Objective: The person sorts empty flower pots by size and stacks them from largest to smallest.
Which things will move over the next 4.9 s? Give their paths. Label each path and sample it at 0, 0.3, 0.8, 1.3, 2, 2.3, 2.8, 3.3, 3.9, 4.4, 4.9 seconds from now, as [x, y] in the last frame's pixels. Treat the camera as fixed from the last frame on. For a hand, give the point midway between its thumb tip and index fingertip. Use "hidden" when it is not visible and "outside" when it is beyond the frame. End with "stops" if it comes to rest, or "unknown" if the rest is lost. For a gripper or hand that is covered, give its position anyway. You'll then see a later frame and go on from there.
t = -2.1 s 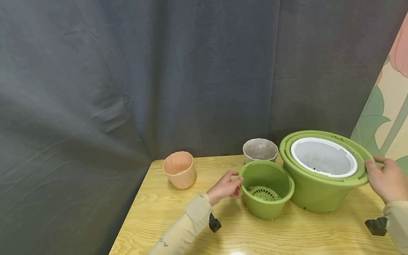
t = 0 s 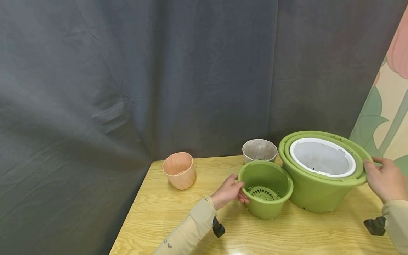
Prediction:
small green flower pot: [265, 189] [264, 188] [263, 186] [263, 183] [260, 178] [260, 177] [262, 171] [264, 167] [261, 161] [262, 159] [264, 157]
left hand: [249, 183] [248, 182] [246, 180] [246, 176] [242, 172] [242, 171] [243, 167] [244, 163] [240, 158] [240, 155] [240, 151]

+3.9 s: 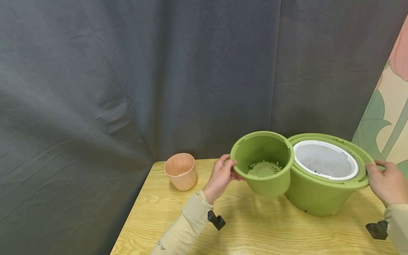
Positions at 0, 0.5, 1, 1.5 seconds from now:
small green flower pot: [263, 163] [264, 161] [266, 158] [269, 152]
left hand: [242, 159] [241, 157] [242, 153] [244, 151]

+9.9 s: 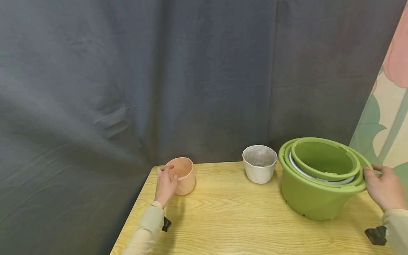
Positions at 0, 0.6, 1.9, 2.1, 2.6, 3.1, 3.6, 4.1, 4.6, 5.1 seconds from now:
peach flower pot: [180, 176] [180, 176] [179, 176] [179, 176] [179, 175] [180, 174] [185, 172] [195, 170] [207, 167] [222, 162]
left hand: [180, 170] [165, 172] [175, 178] [176, 179] [176, 181] [178, 182] [181, 179] [190, 176] [200, 172] [212, 168]

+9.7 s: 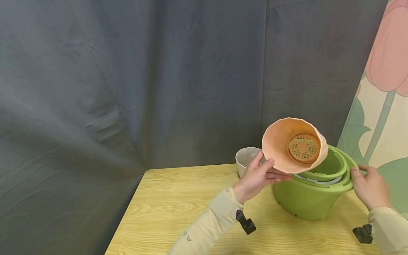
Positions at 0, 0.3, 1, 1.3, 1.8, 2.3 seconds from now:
peach flower pot: [294, 146] [298, 144] [303, 142] [304, 142] [306, 143] [308, 144]
left hand: [281, 153] [284, 150] [289, 148] [291, 148] [295, 148] [297, 147]

